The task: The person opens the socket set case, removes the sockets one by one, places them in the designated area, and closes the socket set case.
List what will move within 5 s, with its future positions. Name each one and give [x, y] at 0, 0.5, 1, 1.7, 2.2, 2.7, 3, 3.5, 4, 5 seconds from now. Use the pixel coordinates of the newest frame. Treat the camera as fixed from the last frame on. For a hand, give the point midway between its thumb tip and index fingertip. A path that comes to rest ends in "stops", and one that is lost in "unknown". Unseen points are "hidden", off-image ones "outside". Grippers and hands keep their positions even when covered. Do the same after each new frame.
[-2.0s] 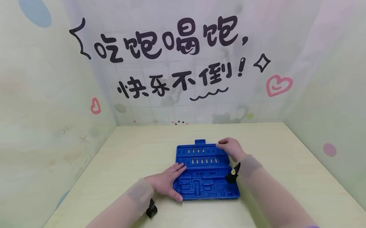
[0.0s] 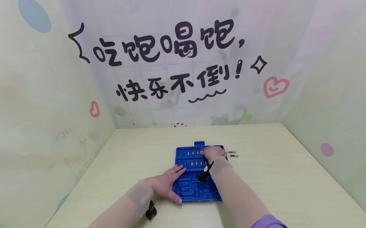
small metal bit socket: [202, 149] [202, 150] [202, 150] [211, 143] [224, 144] [235, 157] stops
right hand: [197, 151] [197, 152] [197, 151] [205, 145] [219, 146] [231, 158] [231, 159] [230, 159] [226, 152] [192, 152]

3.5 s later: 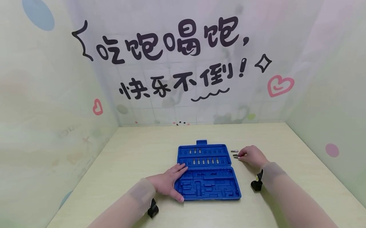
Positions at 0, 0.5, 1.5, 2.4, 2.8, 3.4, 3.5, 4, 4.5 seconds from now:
right hand: [233, 159] [229, 152] [194, 151] stops

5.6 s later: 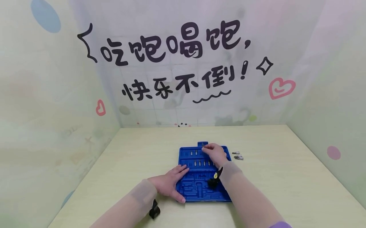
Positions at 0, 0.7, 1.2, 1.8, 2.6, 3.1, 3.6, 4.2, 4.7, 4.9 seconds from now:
small metal bit socket: [203, 146] [230, 153] [240, 159] [240, 161] stops
right hand: [198, 148] [224, 154] [235, 161] [236, 162] [235, 161] [228, 150] [198, 148] [192, 153] [196, 153] [196, 153]

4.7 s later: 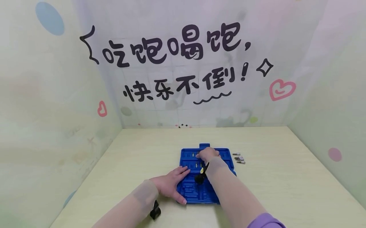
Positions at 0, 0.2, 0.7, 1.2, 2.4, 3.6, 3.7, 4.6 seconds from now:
small metal bit socket: [198, 154] [198, 154] [198, 152] [198, 152] [199, 149] [211, 147] [214, 148] [241, 166]
right hand: [196, 154] [196, 154] [197, 155] [193, 154] [193, 152] [205, 148] [210, 149] [238, 166]

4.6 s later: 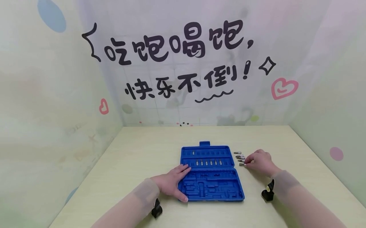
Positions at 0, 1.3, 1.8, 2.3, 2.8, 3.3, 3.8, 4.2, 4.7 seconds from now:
small metal bit socket: [193, 153] [193, 153] [193, 153] [193, 152] [194, 151] [194, 151] [194, 150] [198, 145] [211, 145]
right hand: [239, 165] [198, 149] [188, 152] [192, 152] [191, 152] [188, 152] [188, 152] [191, 148] [206, 147]

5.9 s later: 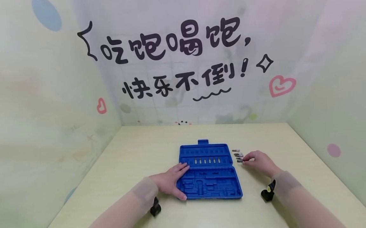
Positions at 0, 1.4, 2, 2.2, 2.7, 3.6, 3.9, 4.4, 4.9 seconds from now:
blue plastic socket set case: [209, 172] [209, 172] [209, 172] [209, 172] [209, 172] [203, 168] stops
small metal bit socket: [219, 161] [219, 161] [219, 161] [219, 161] [219, 161] [211, 157] [211, 156] stops
right hand: [237, 163] [238, 164] [238, 160] [231, 154] [214, 156] [205, 157] stops

